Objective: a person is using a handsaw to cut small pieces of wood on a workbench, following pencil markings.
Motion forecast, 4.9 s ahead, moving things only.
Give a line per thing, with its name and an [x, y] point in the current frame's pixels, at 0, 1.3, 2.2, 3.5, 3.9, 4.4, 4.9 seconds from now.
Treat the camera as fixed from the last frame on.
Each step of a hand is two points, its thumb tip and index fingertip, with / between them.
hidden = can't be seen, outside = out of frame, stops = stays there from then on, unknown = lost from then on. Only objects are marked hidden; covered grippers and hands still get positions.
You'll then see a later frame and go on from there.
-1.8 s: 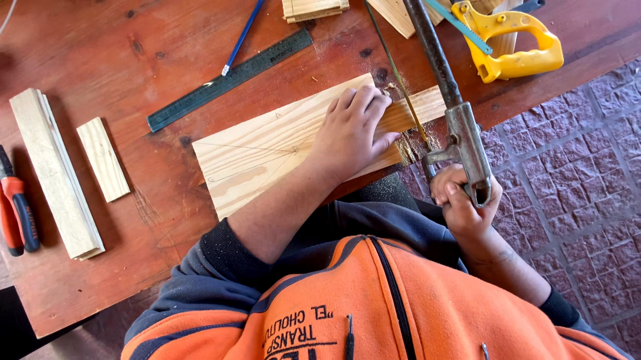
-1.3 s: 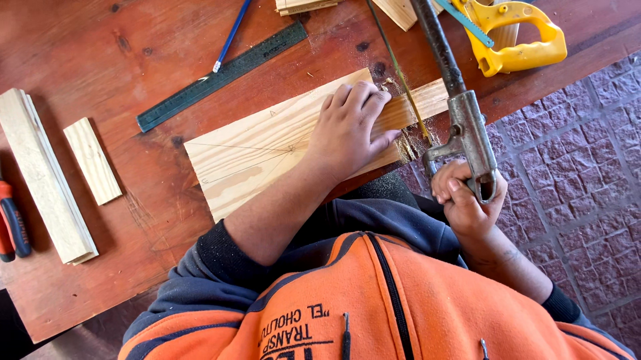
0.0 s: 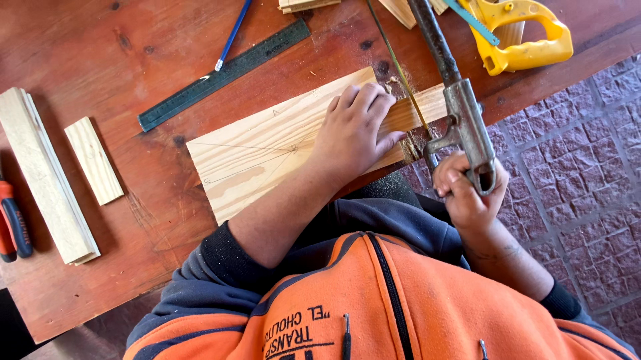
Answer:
metal-framed hacksaw: [441, 48] [456, 54] [451, 59] [448, 57] [451, 72] [469, 115] [452, 58]
narrow pine wood strip: [402, 114] [407, 123] stops
left hand: [398, 137]/[393, 102] [401, 148]/[395, 113] [404, 147]/[395, 114] stops
right hand: [451, 171]/[452, 186] [455, 183]/[458, 193] [453, 186]/[458, 197] [446, 181]/[448, 198] [452, 193]/[454, 210] [468, 232]/[466, 248] [456, 187]/[458, 207]

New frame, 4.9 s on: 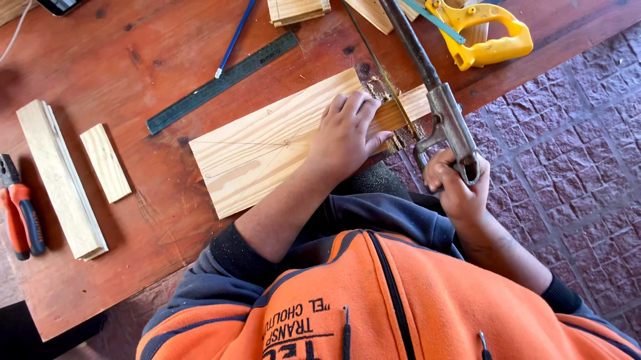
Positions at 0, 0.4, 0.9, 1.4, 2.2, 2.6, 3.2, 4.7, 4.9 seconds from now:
metal-framed hacksaw: [419, 52] [431, 81] [443, 85] [430, 80] [414, 58] [431, 90] [428, 83] [423, 62] [431, 84]
right hand: [434, 167]/[438, 187] [448, 189]/[451, 209] [452, 195]/[452, 211] [445, 192]/[447, 205] [435, 166]/[438, 184] [448, 192]/[450, 212] [444, 188]/[445, 206] [438, 172]/[441, 194] [445, 189]/[447, 210]

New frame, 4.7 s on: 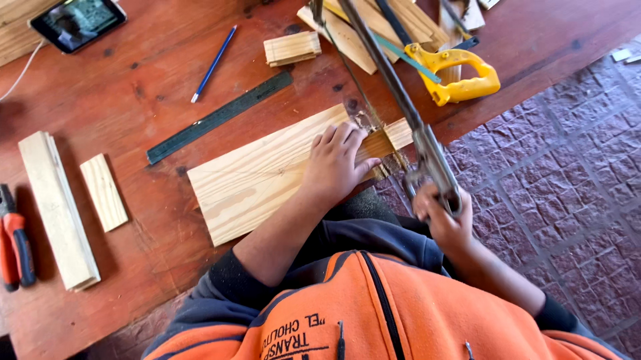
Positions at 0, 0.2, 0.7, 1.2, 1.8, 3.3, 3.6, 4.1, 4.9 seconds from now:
metal-framed hacksaw: [403, 98] [411, 117] [400, 96] [391, 89] [419, 121] [404, 129] [407, 128] [403, 87] [412, 105]
right hand: [422, 196]/[425, 217] [429, 212]/[432, 231] [423, 197]/[427, 217] [416, 191]/[418, 210] [433, 215]/[437, 233] [422, 232]/[426, 245] [418, 230]/[422, 242] [414, 189]/[411, 206] [427, 201]/[425, 217]

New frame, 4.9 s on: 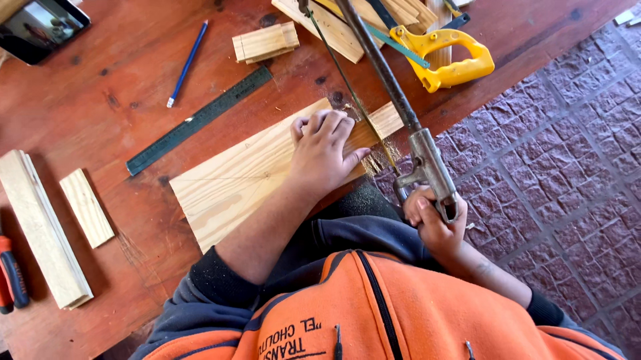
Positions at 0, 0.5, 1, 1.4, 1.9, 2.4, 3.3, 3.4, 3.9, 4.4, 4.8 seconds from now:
metal-framed hacksaw: [399, 98] [386, 88] [401, 110] [392, 108] [415, 80] [414, 80] [389, 104] [384, 90] [389, 92] [388, 103] [390, 100]
narrow pine wood strip: [363, 132] [365, 135] [367, 141] [364, 131] [343, 111] [344, 117] [359, 133] stops
left hand: [366, 154]/[352, 128] [369, 156]/[357, 128] [373, 159]/[360, 130] [368, 154]/[352, 125] [328, 127]/[331, 115] [340, 134]/[333, 105] [359, 157]/[354, 124] stops
right hand: [418, 200]/[417, 217] [407, 197]/[414, 213] [419, 207]/[420, 228] [419, 207]/[426, 225] [440, 204]/[441, 218] [433, 206]/[434, 218] [408, 204]/[409, 221] [404, 196]/[405, 214] [407, 194]/[408, 212] [405, 206]/[408, 216] [408, 201]/[411, 216]

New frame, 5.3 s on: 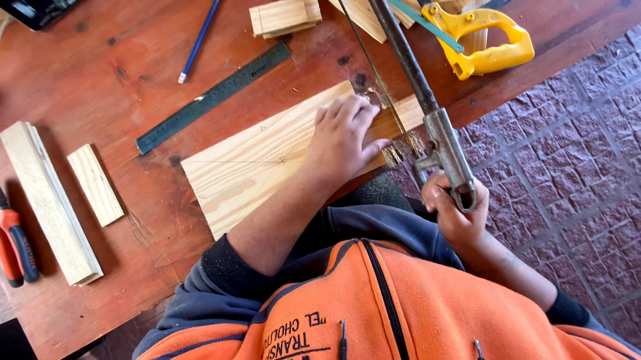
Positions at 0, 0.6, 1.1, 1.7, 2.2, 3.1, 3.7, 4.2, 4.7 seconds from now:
metal-framed hacksaw: [417, 75] [413, 81] [430, 89] [457, 83] [441, 94] [442, 93] [431, 103] [431, 104] [429, 98]
narrow pine wood strip: [382, 122] [382, 119] [379, 121] [388, 126] [376, 123] [351, 112] [389, 139] stops
left hand: [385, 141]/[377, 109] [386, 143]/[377, 109] [379, 143]/[374, 106] [380, 142]/[379, 120] [372, 150]/[366, 111] [343, 128]/[338, 107] [385, 165]/[384, 127] [390, 163]/[383, 127] [391, 160]/[382, 126]
right hand: [430, 184]/[434, 204] [432, 189]/[437, 209] [455, 206]/[455, 223] [464, 213]/[463, 225] [455, 222]/[457, 233] [452, 223]/[455, 233] [445, 217]/[446, 226] [437, 211]/[439, 219] [428, 198]/[431, 202]

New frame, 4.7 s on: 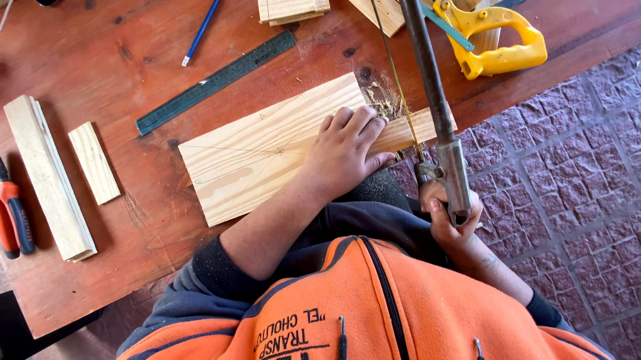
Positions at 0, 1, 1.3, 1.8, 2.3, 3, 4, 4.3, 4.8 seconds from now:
metal-framed hacksaw: [435, 95] [455, 109] [458, 111] [433, 102] [438, 87] [441, 134] [445, 103] [432, 76] [414, 75]
left hand: [391, 156]/[384, 120] [392, 164]/[386, 127] [391, 163]/[384, 129] [390, 165]/[381, 133] [390, 167]/[382, 130] [388, 168]/[382, 131] [392, 166]/[381, 131] [391, 168]/[382, 131] [381, 157]/[374, 122]
right hand: [425, 197]/[428, 201] [417, 210]/[422, 218] [414, 210]/[419, 218] [427, 208]/[427, 209] [433, 206]/[427, 219] [436, 240]/[433, 248] [426, 205]/[430, 207] [438, 196]/[435, 212] [420, 192]/[417, 209]

